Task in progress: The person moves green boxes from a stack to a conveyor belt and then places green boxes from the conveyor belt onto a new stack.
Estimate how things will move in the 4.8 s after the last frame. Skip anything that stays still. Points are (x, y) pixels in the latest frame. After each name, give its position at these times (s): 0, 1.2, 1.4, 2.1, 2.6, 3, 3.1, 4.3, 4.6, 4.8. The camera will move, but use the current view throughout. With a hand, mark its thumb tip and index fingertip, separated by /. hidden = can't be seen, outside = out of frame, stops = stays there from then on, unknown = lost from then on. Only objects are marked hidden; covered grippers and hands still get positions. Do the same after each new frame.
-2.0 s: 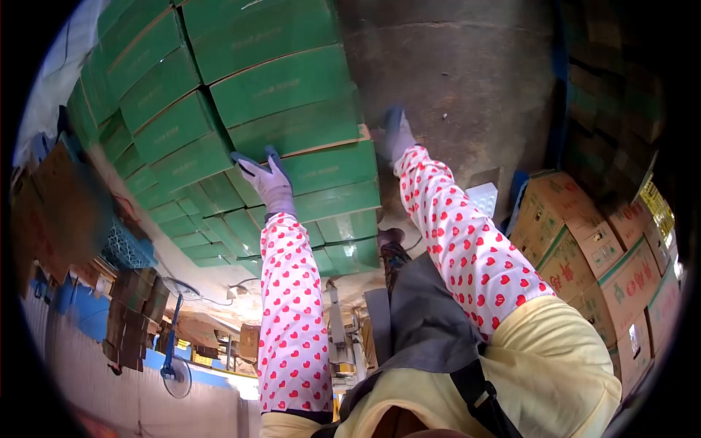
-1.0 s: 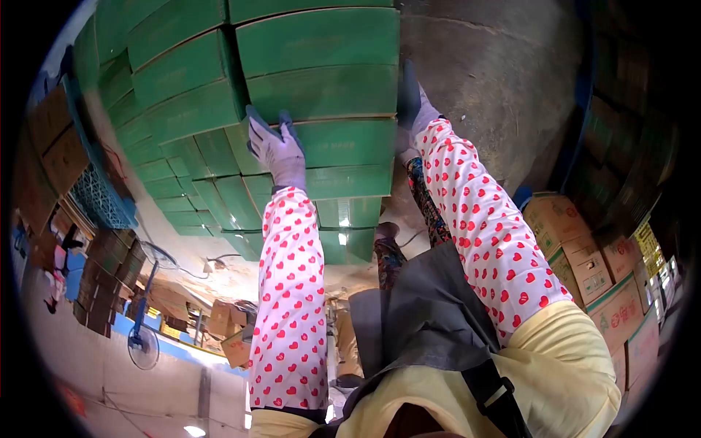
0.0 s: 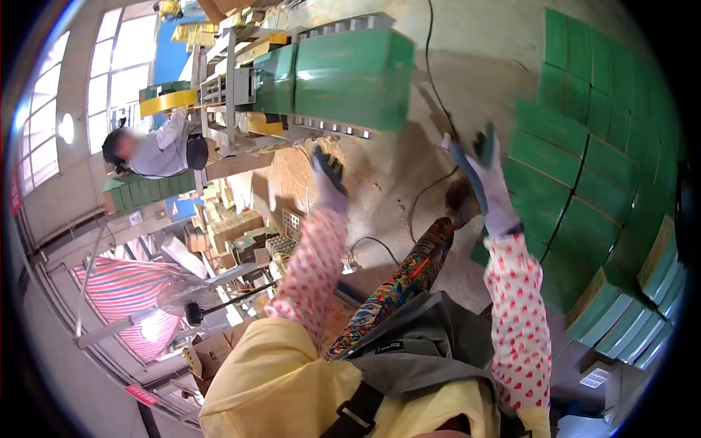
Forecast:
green cardboard box: (350, 79) (648, 249) (647, 246) (647, 240) (646, 244) (637, 251) (643, 251) stops
green cardboard box: (274, 79) (622, 232) (619, 227) (620, 220) (623, 229) (614, 227) (608, 225) stops
green cardboard box: hidden hidden hidden hidden hidden (358, 83) (358, 83) (566, 201) stops
green cardboard box: hidden hidden hidden hidden hidden (275, 80) (275, 80) (503, 175) (507, 172) (511, 173)
left hand: (314, 151)/(319, 148) (590, 241)/(590, 229) (587, 240)/(586, 228) (583, 232)/(582, 202) (587, 239)/(581, 209) (595, 240)/(577, 214) (572, 233)/(555, 208) (474, 185)/(474, 165) (486, 181)/(488, 176) (490, 177)/(492, 173)
right hand: (466, 159)/(496, 131) (624, 280)/(641, 282) (618, 278)/(634, 274) (668, 224)/(676, 219) (669, 226)/(676, 223) (660, 213)/(669, 205) (618, 201)/(624, 183) (559, 242)/(555, 227) (551, 235)/(549, 230) (555, 235)/(552, 233)

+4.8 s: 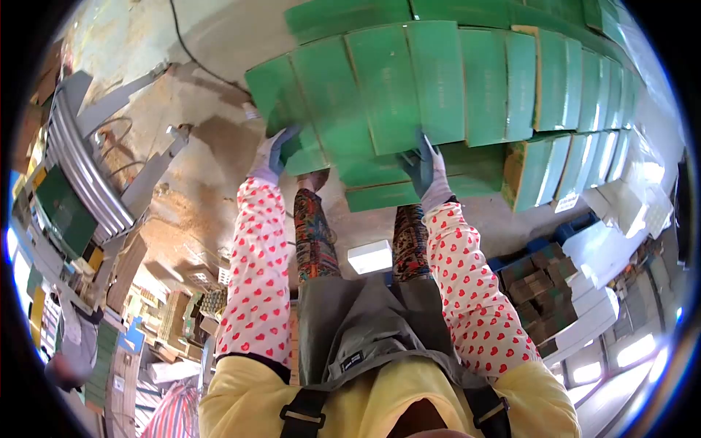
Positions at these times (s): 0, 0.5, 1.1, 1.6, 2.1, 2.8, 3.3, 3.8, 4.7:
green cardboard box: (405, 85) (405, 83) (399, 83) (400, 86) (362, 84) stops
green cardboard box: (312, 104) (304, 107) (303, 106) (257, 215) (210, 297) (220, 286) (411, 189) stops
green cardboard box: hidden hidden hidden (68, 197) (68, 197) (192, 191) (490, 183) (478, 182) (478, 182)
green cardboard box: hidden hidden hidden hidden (88, 184) (88, 184) (88, 184) (104, 129) (548, 163)
left hand: (292, 128)/(294, 119) (289, 127)/(286, 120) (285, 133)/(282, 122) (235, 259)/(236, 238) (189, 333)/(194, 306) (204, 318)/(212, 308) (382, 201)/(357, 179) (118, 228)/(65, 230) (298, 95)/(291, 88)
right hand: (421, 132)/(416, 131) (502, 130)/(488, 124) (477, 129)/(468, 128) (419, 132)/(415, 126) (169, 165)/(176, 131) (307, 243)/(292, 210) (483, 215)/(473, 204) (133, 262)/(154, 167) (532, 212)/(516, 196)

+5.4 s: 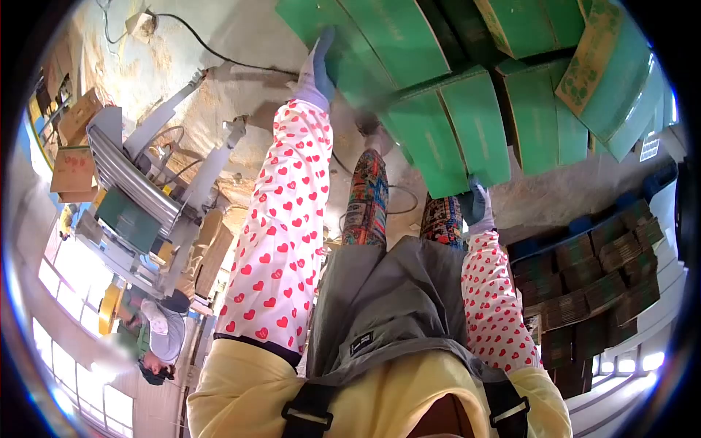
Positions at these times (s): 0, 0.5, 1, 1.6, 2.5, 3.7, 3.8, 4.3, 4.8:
green cardboard box: (531, 22) (531, 22) (531, 22) (531, 22) outside outside stops
green cardboard box: (378, 42) (386, 44) (383, 34) (398, 40) (381, 22) stops
green cardboard box: (451, 134) (436, 133) (439, 130) stops
green cardboard box: hidden hidden hidden hidden hidden (97, 202) (93, 209) (98, 240) hidden
green cardboard box: hidden hidden hidden hidden hidden hidden (99, 258) (121, 235) hidden
left hand: (326, 30)/(334, 29) (330, 30)/(339, 30) (337, 28)/(324, 40) outside outside (98, 220)/(90, 207) (103, 256)/(103, 249) (123, 268)/(126, 241) unknown
right hand: (475, 182)/(474, 172) (470, 174)/(463, 167) (474, 171)/(468, 161) (482, 177)/(475, 169) (549, 152)/(538, 146) (111, 219)/(140, 144) (104, 226)/(122, 141) (123, 240)/(150, 165) (679, 233)/(677, 204)

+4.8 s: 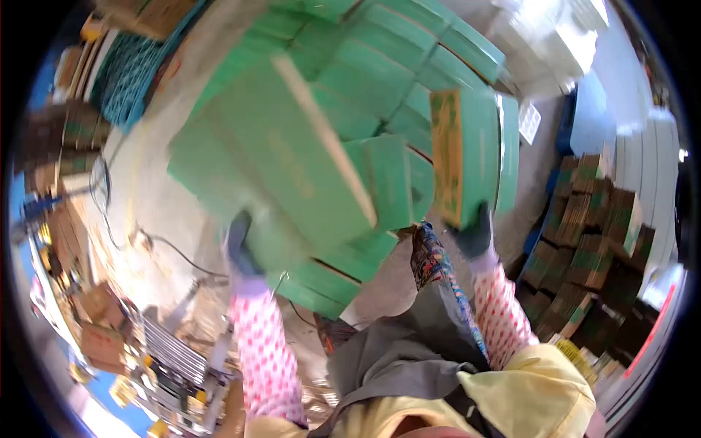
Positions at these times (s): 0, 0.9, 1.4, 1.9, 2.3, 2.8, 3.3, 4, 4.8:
green cardboard box: (389, 181) (389, 181) (389, 181) (389, 181) (389, 181) (389, 181) (389, 181) (389, 181) (426, 181)
green cardboard box: (473, 153) (509, 61) (495, 60) hidden hidden hidden (485, 60) stops
green cardboard box: (274, 159) (444, 12) (427, 13) hidden hidden hidden (373, 49) stops
green cardboard box: hidden hidden hidden hidden (164, 368) (162, 355) (376, 187) (461, 109) (463, 109)
green cardboard box: hidden hidden hidden hidden hidden (166, 377) (203, 251) (404, 74) (403, 75)
left hand: (233, 222)/(247, 206) (428, 4)/outside (410, 2)/outside (283, 190)/(252, 189) (200, 403)/(213, 400) (175, 382)/(174, 371) (194, 296)/(197, 282) (377, 57)/(365, 54) (417, 163)/(393, 149)
right hand: (485, 201)/(464, 190) (509, 67)/(512, 81) (503, 70)/(500, 82) (424, 203)/(429, 186) (234, 343)/(216, 310) (163, 348)/(167, 333) (420, 227)/(400, 215) (434, 143)/(422, 149) (445, 203)/(450, 195)

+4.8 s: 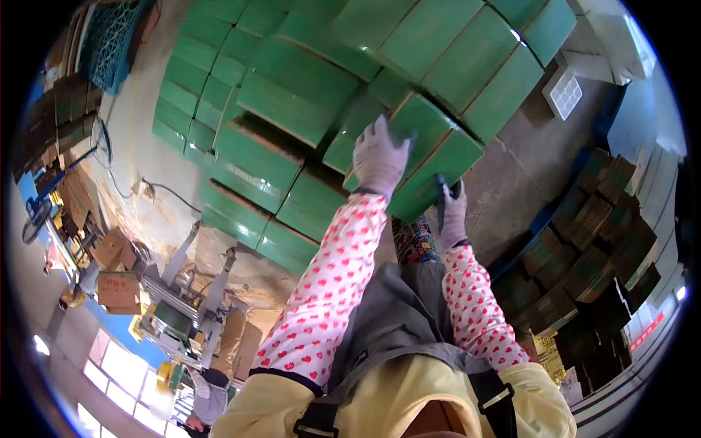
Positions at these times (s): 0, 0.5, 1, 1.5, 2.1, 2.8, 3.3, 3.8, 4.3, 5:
green cardboard box: hidden (166, 331) (166, 331) (163, 307) (266, 160) (344, 97) stops
green cardboard box: hidden hidden (170, 342) (168, 327) (177, 330) (310, 263) (369, 214) (358, 221) stops
green cardboard box: hidden hidden hidden hidden hidden hidden hidden hidden (167, 321) (201, 256)
green cardboard box: hidden hidden hidden hidden hidden hidden hidden hidden (165, 347) (169, 324)
left hand: (407, 141)/(378, 118) (239, 283)/(224, 281) (181, 338)/(184, 326) (176, 330)/(178, 319) (185, 345)/(184, 331) (282, 306)/(265, 268) (331, 231)/(321, 208) (323, 239)/(299, 224) (208, 341)/(211, 336) (177, 335)/(180, 326)
right hand: (441, 184)/(451, 172) (310, 252)/(314, 232) (183, 312)/(179, 295) (166, 314)/(168, 293) (270, 171)/(271, 158) (360, 237)/(342, 233) (404, 219)/(396, 218) (398, 238)/(408, 228) (172, 307)/(171, 288) (225, 284)/(229, 267)

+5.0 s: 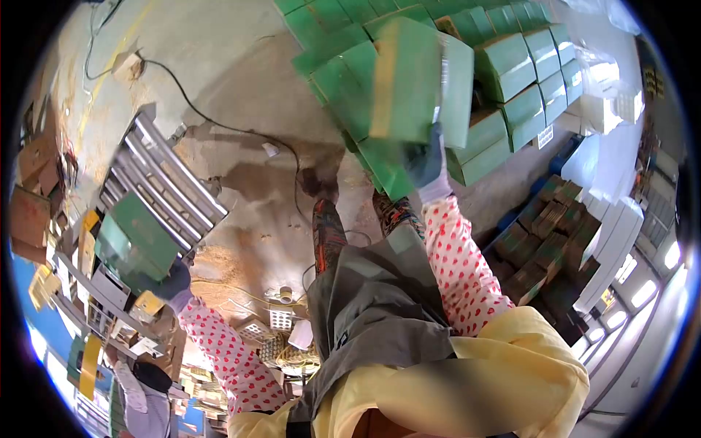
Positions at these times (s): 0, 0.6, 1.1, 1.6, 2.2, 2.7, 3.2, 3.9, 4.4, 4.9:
green cardboard box: (422, 82) (467, 88) (465, 97) stops
green cardboard box: (137, 241) (274, 181) (450, 127) (465, 110) (468, 116) (319, 205) (383, 222) (436, 175) (438, 173) (427, 179)
green cardboard box: hidden hidden hidden hidden hidden (120, 249) (174, 178) (428, 124) (419, 126) (401, 122)
left hand: (139, 273)/(146, 255) (246, 252)/(245, 236) (415, 148)/(413, 147) (484, 119)/(457, 116) (468, 125)/(452, 126) (263, 244)/(244, 214) (177, 228)/(187, 213) (400, 101)/(397, 93) (384, 103)/(377, 85) (324, 126)/(341, 122)
right hand: (443, 126)/(421, 119) (449, 111)/(426, 106) (496, 177)/(478, 174) (481, 146)/(470, 137) (503, 155)/(495, 150) (361, 231)/(352, 198) (405, 248)/(395, 240) (424, 211)/(423, 202) (431, 196)/(425, 194) (460, 192)/(440, 181)

